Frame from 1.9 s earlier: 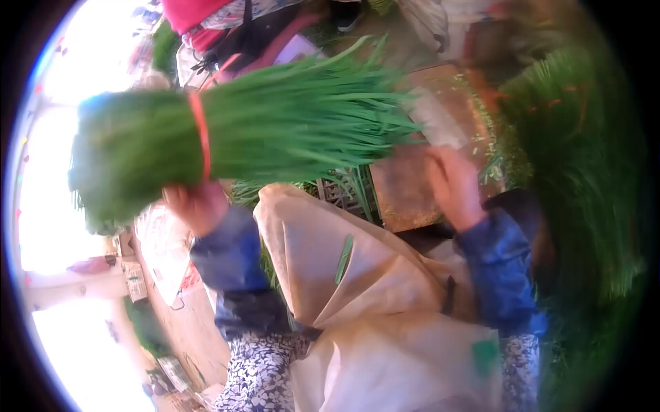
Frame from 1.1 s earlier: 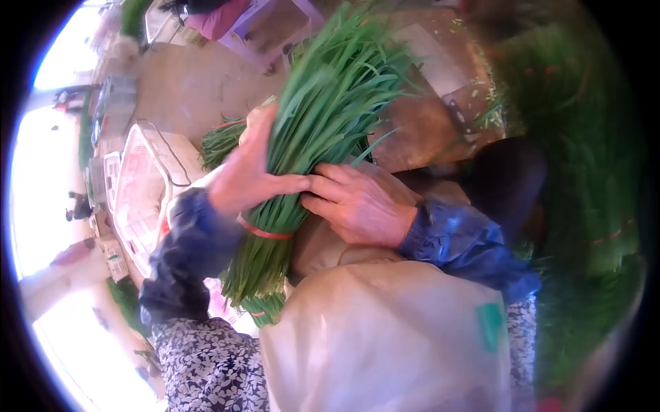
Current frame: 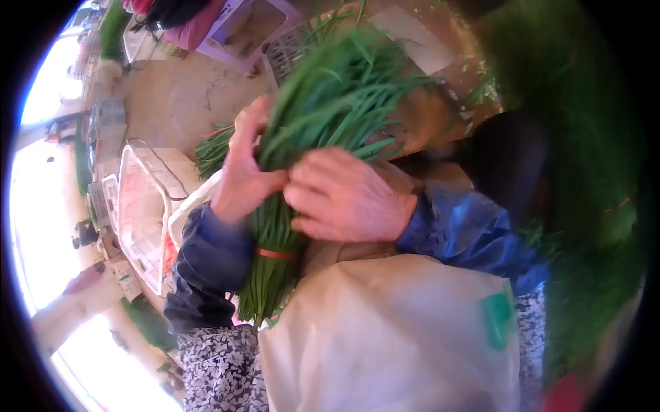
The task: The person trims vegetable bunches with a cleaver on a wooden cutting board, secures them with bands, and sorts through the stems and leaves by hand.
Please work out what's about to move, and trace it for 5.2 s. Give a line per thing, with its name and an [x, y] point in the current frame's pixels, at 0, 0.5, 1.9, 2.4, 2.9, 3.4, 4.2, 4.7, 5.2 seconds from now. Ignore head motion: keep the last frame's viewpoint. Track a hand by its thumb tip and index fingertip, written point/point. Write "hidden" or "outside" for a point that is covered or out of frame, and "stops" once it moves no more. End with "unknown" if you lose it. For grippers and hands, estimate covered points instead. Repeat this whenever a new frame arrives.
bunch of garlic chives with a red band: [304, 154] [288, 164] [270, 184] [268, 194] [261, 186] [257, 188] [259, 189] [285, 184] [288, 223]
single chive stalk with a yellowed leaf: hidden hidden hidden hidden hidden hidden [260, 125] [293, 133] [326, 142]
left hand: [295, 173]/[268, 101] [261, 178]/[237, 116] [250, 200]/[209, 144] [249, 210]/[217, 157] [237, 218]/[203, 169] [237, 219]/[203, 166] [242, 213]/[213, 180] [284, 266]/[253, 228] [277, 277]/[272, 244]
right hand: [307, 223]/[299, 201] [327, 219]/[318, 188] [293, 231]/[274, 192] [310, 247]/[287, 200] [297, 246]/[274, 194] [315, 233]/[298, 178] [274, 121]/[271, 111] [323, 89]/[319, 86] [328, 122]/[321, 117]

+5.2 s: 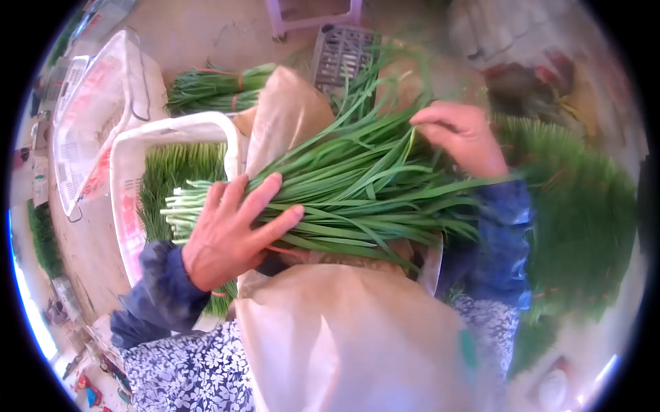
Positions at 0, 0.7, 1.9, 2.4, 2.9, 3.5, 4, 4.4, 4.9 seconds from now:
bunch of garlic chives with a red band: [330, 196] [363, 222] [329, 209] [326, 199] [323, 210] [322, 205] [327, 200] [338, 200] [319, 214]
single chive stalk with a yellowed leaf: [408, 142] [424, 166] [361, 155] [366, 171] [385, 193] [380, 175] [375, 161] [365, 154] [351, 145]
left hand: [265, 251]/[295, 211] [401, 189]/[393, 160] [369, 132]/[381, 109] [285, 212]/[303, 95] [267, 250]/[286, 171] [304, 184]/[307, 162] [316, 186]/[326, 135] [326, 228]/[353, 214] [304, 192]/[310, 175]
right hand: [426, 129]/[418, 120] [455, 158]/[445, 141] [348, 195]/[347, 191] [345, 192]/[342, 184] [365, 205]/[359, 193] [364, 174]/[354, 179] [357, 175]/[354, 183] [353, 162]/[346, 165] [343, 167]/[332, 161]

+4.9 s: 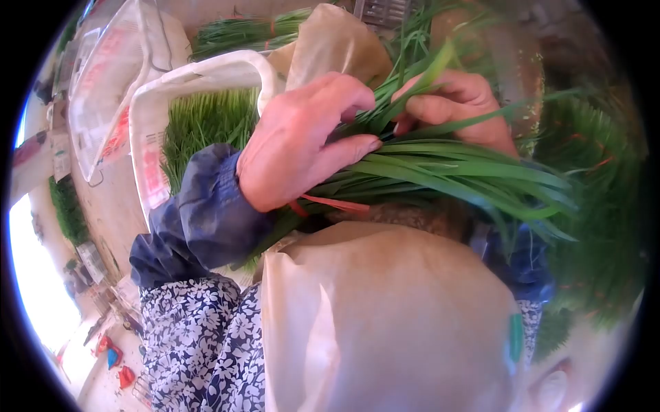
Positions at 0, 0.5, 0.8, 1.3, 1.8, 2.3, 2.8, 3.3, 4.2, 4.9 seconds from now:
bunch of garlic chives with a red band: [382, 160] [387, 166] [390, 167] [386, 170] [367, 168] [344, 168] [338, 178] [339, 184] [350, 194] [370, 170]
single chive stalk with a yellowed leaf: [425, 80] [437, 86] [427, 93] [369, 80] [383, 63] [402, 82] [430, 121] [391, 90] [365, 102] [352, 24]
left hand: [364, 131]/[374, 110] [366, 134]/[363, 126] [372, 135]/[377, 124] [372, 141]/[365, 132] [363, 126]/[357, 113] [286, 218]/[294, 126] [292, 231]/[302, 147] [289, 235]/[297, 153] [296, 236]/[307, 156] [303, 227]/[312, 150]
right hand: [414, 105]/[399, 97] [419, 124]/[409, 116] [412, 130]/[401, 119] [413, 122]/[408, 114] [363, 147]/[355, 141] [362, 147]/[355, 141] [357, 167]/[349, 157] [313, 186]/[304, 167] [306, 184]/[298, 172] outside

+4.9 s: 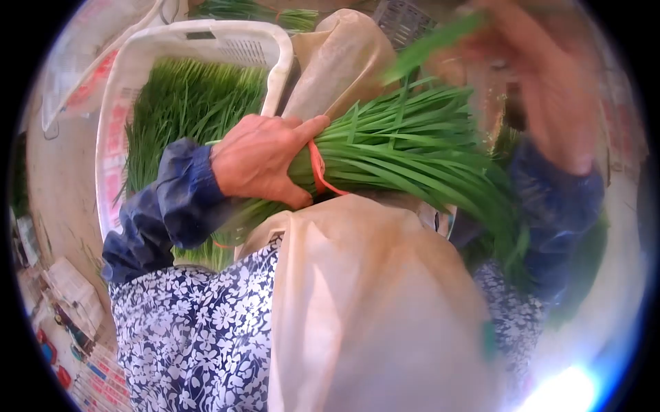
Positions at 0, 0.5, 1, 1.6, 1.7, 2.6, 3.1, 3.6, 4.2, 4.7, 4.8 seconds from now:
bunch of garlic chives with a red band: [371, 149] [386, 171] [433, 190] [415, 174] [417, 170] [405, 173] [387, 169] [395, 167] [453, 170] [423, 138] [427, 137]
left hand: [299, 193]/[322, 124] [307, 190]/[354, 131] [413, 187]/[436, 123] [406, 175]/[426, 103] [396, 171]/[423, 99] [387, 158]/[381, 147] [329, 113]/[326, 125] [415, 38]/[425, 20] [418, 153]/[436, 114] [413, 115]/[416, 63] [413, 118]/[417, 65]
right hand: [504, 24]/[486, 7] [426, 165]/[418, 136] [454, 226]/[463, 212] [433, 167]/[443, 139] [438, 164]/[450, 135] [425, 151]/[430, 137] [400, 180]/[399, 171] [433, 189]/[435, 183] [428, 221]/[446, 190] [412, 215]/[429, 170] [421, 204]/[444, 155]

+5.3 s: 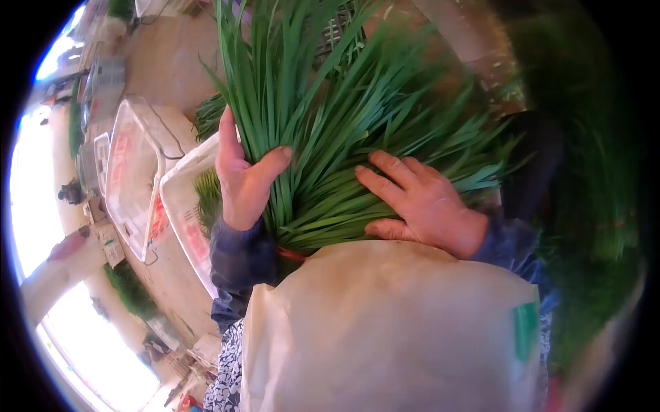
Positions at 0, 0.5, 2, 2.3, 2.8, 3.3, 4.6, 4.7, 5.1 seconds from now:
bunch of garlic chives with a red band: [325, 160] [328, 156] [244, 30] outside [244, 176] [298, 158] [391, 28] [392, 29] [391, 35]
steel cleaver: [457, 33] [457, 33] [457, 33] [457, 33] [457, 33] [457, 33] [469, 20] [474, 14] [493, 20]
left hand: [283, 149]/[247, 96] [290, 147]/[248, 94] [251, 67]/[234, 27] [228, 58]/outside [261, 224]/[258, 81] [312, 176]/[303, 76] [425, 67]/[441, 9] [423, 56]/[428, 3] [423, 49]/[422, 4]
right hand: [372, 230]/[364, 173] [366, 160]/[363, 118] [313, 130]/outside unknown

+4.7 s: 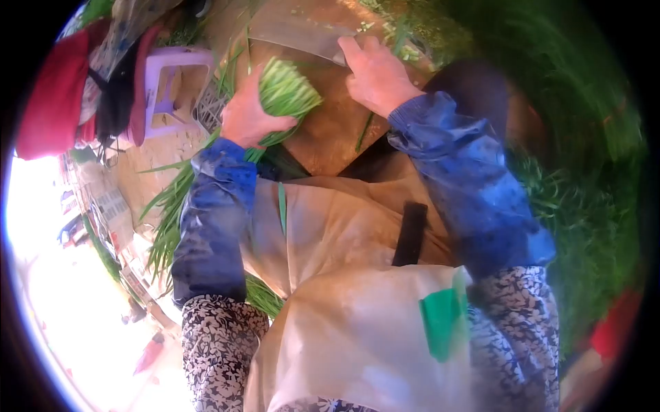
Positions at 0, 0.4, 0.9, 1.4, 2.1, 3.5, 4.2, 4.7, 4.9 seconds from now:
bunch of garlic chives with a red band: [253, 124] [255, 129] [249, 126] [156, 135] [243, 242] [228, 236] [224, 243] [231, 240] [223, 242]
steel cleaver: [304, 37] [296, 45] [272, 52] [285, 53] [282, 93] stops
left hand: [292, 121]/[264, 65] [286, 118]/[262, 70] [287, 114]/[261, 65] [170, 159]/[122, 104] [261, 265]/[209, 234] [237, 241]/[201, 214] [235, 244]/[197, 213] [230, 243]/[199, 218] [225, 240]/[198, 219]
right hand: [354, 73]/[344, 45] [342, 90]/[358, 84] [318, 83]/[328, 78] [344, 86]/[326, 58] [273, 193]/[255, 181] [237, 219]/[231, 198] [233, 221]/[228, 217] [320, 122]/[289, 107] [240, 229]/[221, 213]

